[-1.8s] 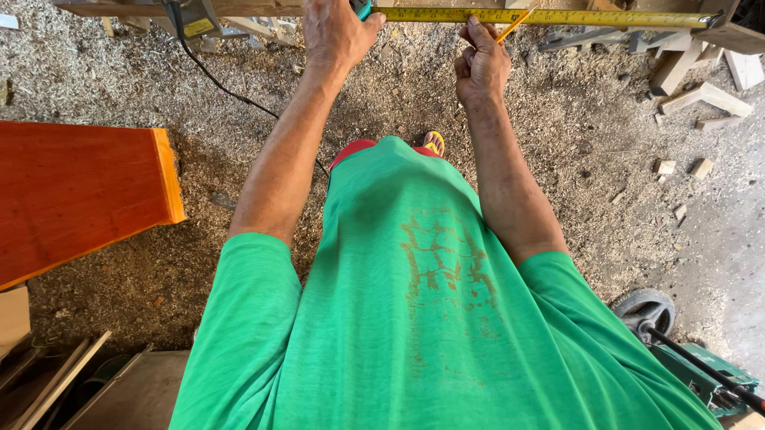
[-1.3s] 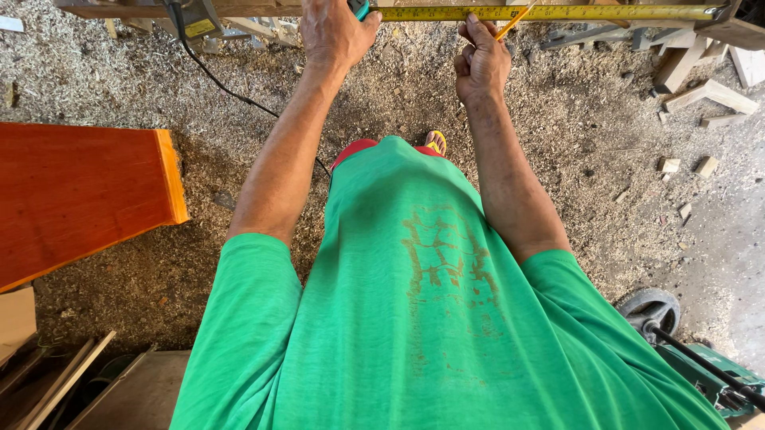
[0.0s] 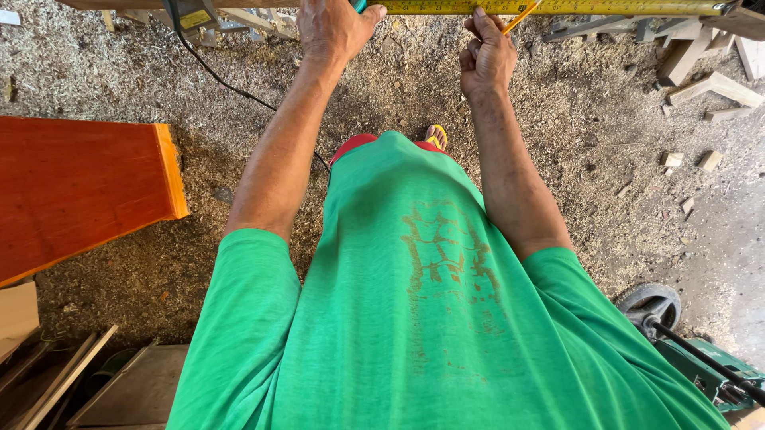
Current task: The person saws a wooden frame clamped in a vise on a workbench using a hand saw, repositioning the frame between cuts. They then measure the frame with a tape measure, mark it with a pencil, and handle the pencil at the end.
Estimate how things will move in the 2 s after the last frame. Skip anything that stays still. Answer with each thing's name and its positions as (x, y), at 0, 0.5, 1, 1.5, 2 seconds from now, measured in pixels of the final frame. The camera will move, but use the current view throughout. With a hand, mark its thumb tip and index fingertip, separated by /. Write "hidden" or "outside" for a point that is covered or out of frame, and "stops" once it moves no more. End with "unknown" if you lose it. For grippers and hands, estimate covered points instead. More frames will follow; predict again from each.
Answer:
tape measure with teal and orange case and yellow blade: (359, 6) (363, 10) (362, 4) (358, 1) outside
yellow pencil: (520, 18) (521, 22) (497, 18) (490, 13) (495, 3)
right hand: (478, 8)/(481, 10) (479, 14)/(483, 15) (464, 9)/(465, 12) (459, 3)/(459, 5) outside/(458, 0)

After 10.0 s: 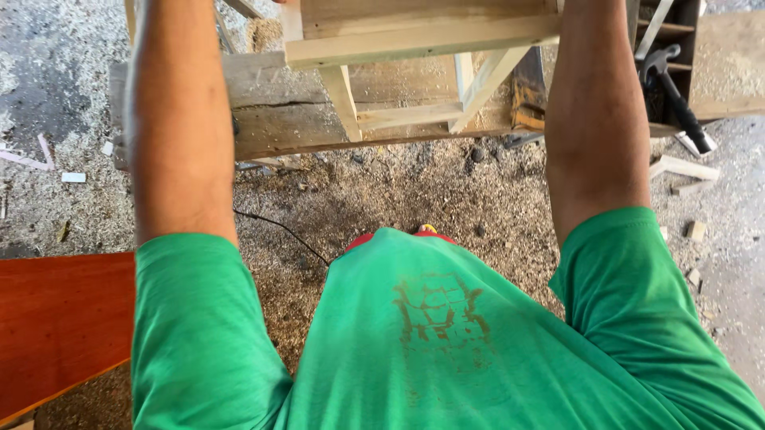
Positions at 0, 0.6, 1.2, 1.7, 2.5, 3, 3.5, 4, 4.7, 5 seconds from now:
tape measure with teal and orange case and yellow blade: hidden outside (356, 142) (324, 151) outside outside outside outside outside outside
yellow pencil: hidden hidden hidden (572, 66) outside outside outside outside stops
pale wooden stool frame: hidden (422, 14) (425, 62) (414, 40) stops

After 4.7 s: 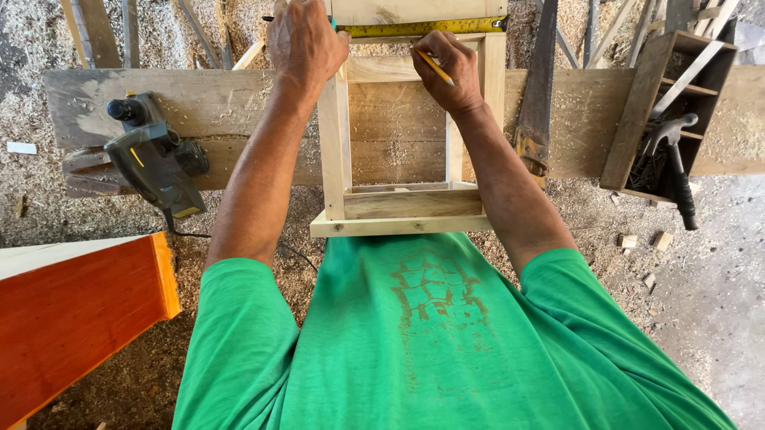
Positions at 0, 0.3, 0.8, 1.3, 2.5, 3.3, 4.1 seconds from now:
tape measure with teal and orange case and yellow blade: (333, 25) (334, 24) (358, 25) (526, 133) hidden hidden (641, 185)
yellow pencil: (436, 67) (437, 67) (501, 47) (589, 138) hidden hidden (711, 154)
left hand: (339, 31)/(314, 1) (340, 32)/outside (379, 32)/(360, 15) (564, 119)/(543, 125) (634, 193)/(652, 179) (667, 170)/(655, 166) (713, 160)/(707, 153)
right hand: (414, 47)/(423, 51) (415, 48)/(424, 51) (471, 37)/(454, 47) (573, 130)/(557, 118) (659, 193)/(655, 194) (678, 190)/(675, 188) (702, 182)/(705, 168)

